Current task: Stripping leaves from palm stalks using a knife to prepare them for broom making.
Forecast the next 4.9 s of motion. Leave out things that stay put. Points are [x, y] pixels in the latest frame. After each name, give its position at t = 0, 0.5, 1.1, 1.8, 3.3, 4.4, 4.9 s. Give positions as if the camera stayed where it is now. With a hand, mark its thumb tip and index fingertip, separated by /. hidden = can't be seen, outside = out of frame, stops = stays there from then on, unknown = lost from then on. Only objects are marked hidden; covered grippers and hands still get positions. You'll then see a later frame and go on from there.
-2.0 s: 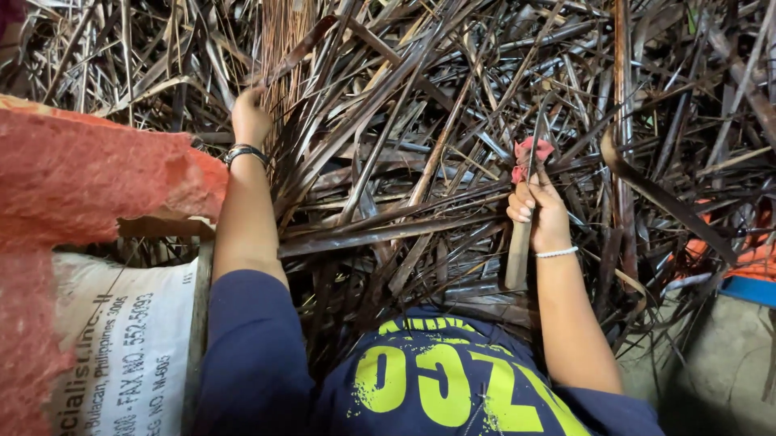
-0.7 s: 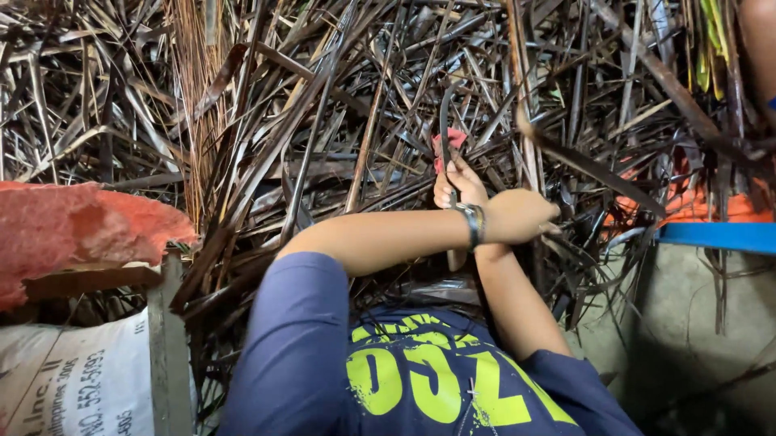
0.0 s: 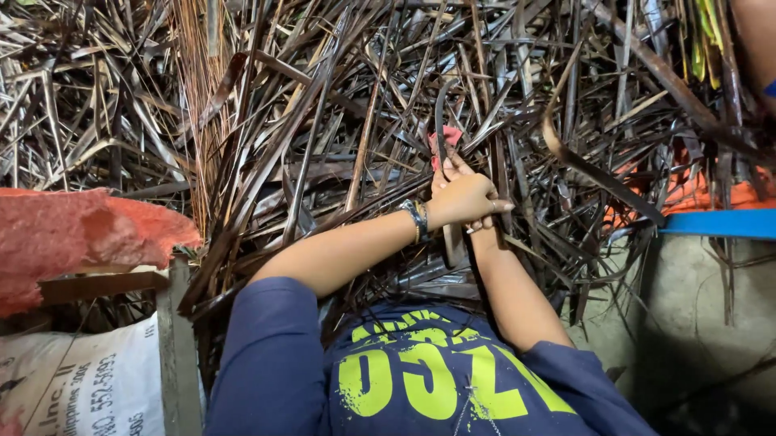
curved knife with wooden handle: [444, 172] [449, 189] [451, 180] [403, 223] [391, 222] stops
long brown palm leaf with midrib: [487, 97] [461, 69] [385, 98] [385, 87] [484, 107] [510, 144] [500, 136]
left hand: [509, 208]/[497, 207] [463, 140]/[452, 139] [382, 192]/[379, 179] [363, 212]/[372, 211] [361, 224]/[371, 209] [367, 226]/[372, 218] [363, 232]/[370, 223]
right hand: [447, 169]/[442, 160] [442, 172]/[436, 170] [453, 170]/[449, 159] [412, 233]/[397, 195] [402, 217]/[389, 197] [395, 221]/[390, 231] [387, 230]/[384, 231]

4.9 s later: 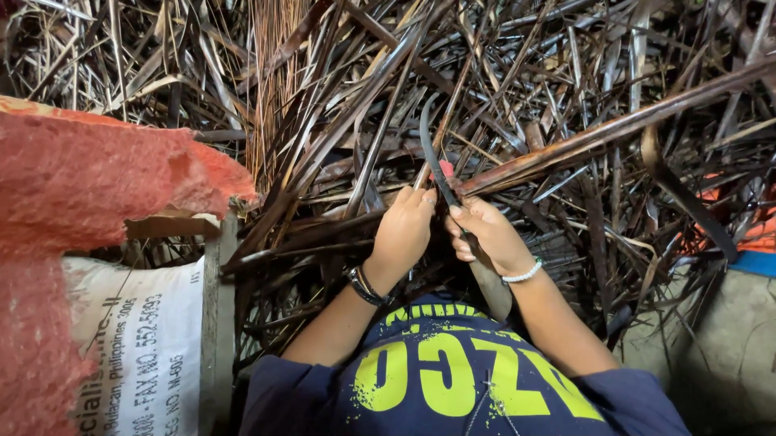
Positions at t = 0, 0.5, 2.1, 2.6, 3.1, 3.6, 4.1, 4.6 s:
curved knife with wooden handle: [453, 203] [469, 193] [706, 76] [622, 116] [515, 166] [487, 174] [501, 160] [519, 162]
long brown palm leaf with midrib: [606, 131] [583, 115] [498, 175] [506, 193] [572, 156] [570, 153] [580, 155] [585, 149]
left hand: [422, 208]/[432, 200] [421, 213]/[424, 217] [254, 294]/[257, 314] [231, 304]/[243, 309] [413, 202]/[415, 183] [440, 200]/[452, 201] [395, 174]/[417, 183] [437, 213]/[447, 196]
right hand: [451, 210]/[446, 210] [473, 202]/[470, 202] [701, 72]/[688, 61] [764, 92]/[761, 63] [524, 192]/[513, 185] [498, 195]/[484, 189] [504, 187]/[482, 190] [524, 183]/[502, 186]

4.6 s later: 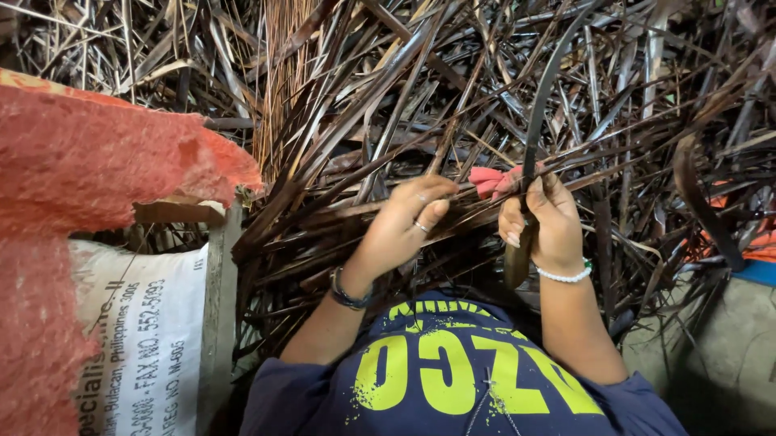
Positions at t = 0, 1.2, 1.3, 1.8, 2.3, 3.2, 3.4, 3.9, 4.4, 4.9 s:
curved knife with wooden handle: [531, 157] [552, 146] [566, 149] [572, 147] [519, 157] [588, 143] [561, 151] [570, 149] [528, 159] [451, 215]
long brown palm leaf with midrib: [600, 145] [609, 148] [613, 146] [610, 144] [596, 148] [615, 137] [605, 144] [601, 136] [596, 151] [558, 164]
left hand: [446, 205]/[458, 189] [454, 259]/[459, 256] [437, 278]/[447, 272] [444, 230]/[444, 215] [475, 217]/[470, 214] [438, 280]/[431, 281] [457, 225]/[450, 202] [477, 252]/[467, 243] [466, 236]/[484, 243] [448, 234]/[452, 228]
right hand: [536, 178]/[513, 181] [557, 167]/[528, 171] [568, 164]/[539, 166] [573, 164]/[541, 167] [525, 184]/[505, 184] [592, 155]/[561, 159] [566, 163]/[534, 169] [575, 162]/[548, 163] [538, 187]/[513, 182] [471, 244]/[454, 212]

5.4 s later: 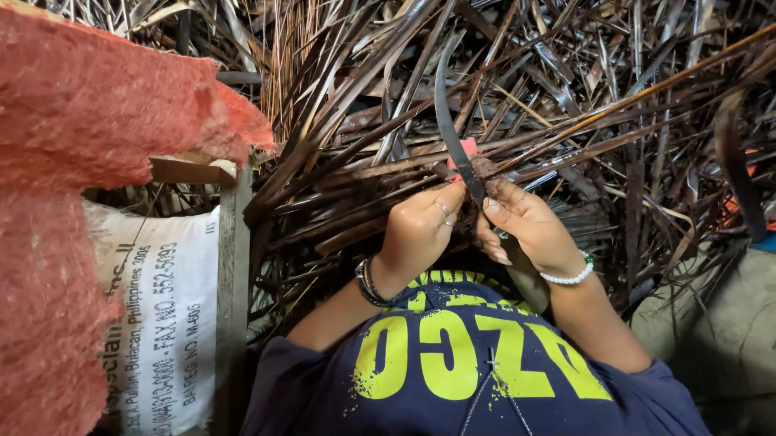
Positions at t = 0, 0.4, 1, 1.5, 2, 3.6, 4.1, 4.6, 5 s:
curved knife with wooden handle: [469, 176] [470, 173] [467, 185] [529, 142] [584, 118] hidden [523, 161] [459, 200] [454, 207]
long brown palm leaf with midrib: [612, 107] [608, 109] [612, 126] [610, 113] [590, 125] [593, 145] [571, 128] [553, 131] [545, 122]
left hand: [458, 196]/[469, 185] [454, 198]/[464, 184] [454, 208]/[460, 197] [425, 223]/[430, 215] [351, 235]/[359, 248] [244, 276]/[245, 273] [424, 218]/[430, 209] [459, 213]/[461, 207] [449, 223]/[445, 239]
right hand: [487, 207]/[471, 192] [486, 200]/[468, 183] [486, 207]/[469, 197] [542, 168]/[530, 148] [586, 134]/[570, 134] outside [529, 193]/[515, 173] [481, 226]/[464, 208] [480, 236]/[462, 219]

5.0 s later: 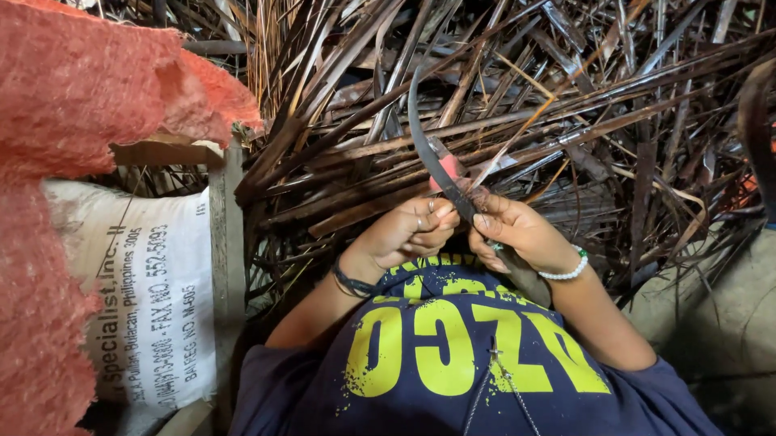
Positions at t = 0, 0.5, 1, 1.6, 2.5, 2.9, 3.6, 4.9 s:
curved knife with wooden handle: [452, 191] [449, 203] [450, 195] [459, 201] [502, 156] [576, 133] [716, 155] [459, 195]
long brown palm leaf with midrib: [552, 99] [556, 105] [558, 122] [562, 116] [564, 126] [579, 136] [552, 155] [558, 137]
left hand: [447, 208]/[442, 225] [457, 214]/[450, 233] [453, 220]/[455, 242] [445, 222]/[441, 242] [432, 216]/[436, 231] [384, 228]/[385, 248] [289, 233]/[290, 250] [438, 211]/[440, 225]
right hand: [478, 222]/[460, 205] [478, 229]/[458, 212] [482, 223]/[468, 214] [481, 223]/[464, 208] [519, 180]/[510, 175] [580, 152]/[564, 115] [727, 118]/[730, 124] [474, 209]/[451, 196]

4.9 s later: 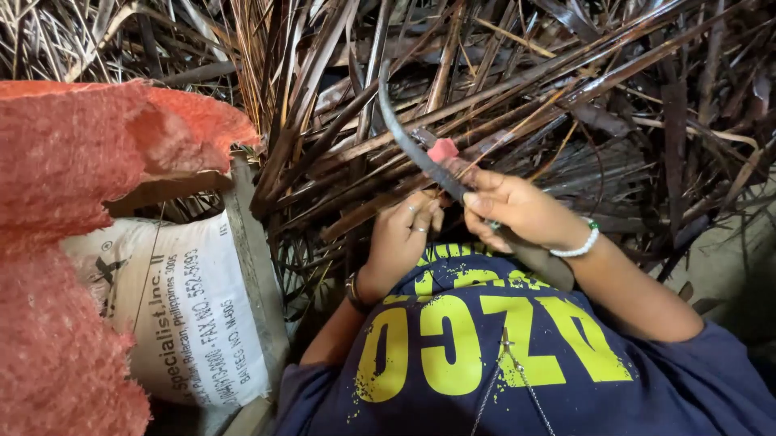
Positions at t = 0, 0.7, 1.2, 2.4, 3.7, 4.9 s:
curved knife with wooden handle: [451, 184] [464, 167] [504, 142] [591, 115] [574, 115] [504, 146]
long brown palm leaf with midrib: [552, 103] [565, 105] [562, 106] [546, 109] [541, 117] [537, 123]
left hand: [434, 204]/[439, 217] [434, 204]/[439, 219] [430, 206]/[438, 192] [410, 210]/[421, 225] [415, 223]/[423, 237] [398, 233]/[401, 253]
right hand: [469, 197]/[443, 187] [484, 190]/[460, 173] [503, 186]/[509, 201] [590, 131]/[581, 125] [577, 123]/[556, 124] [518, 173]/[488, 155]

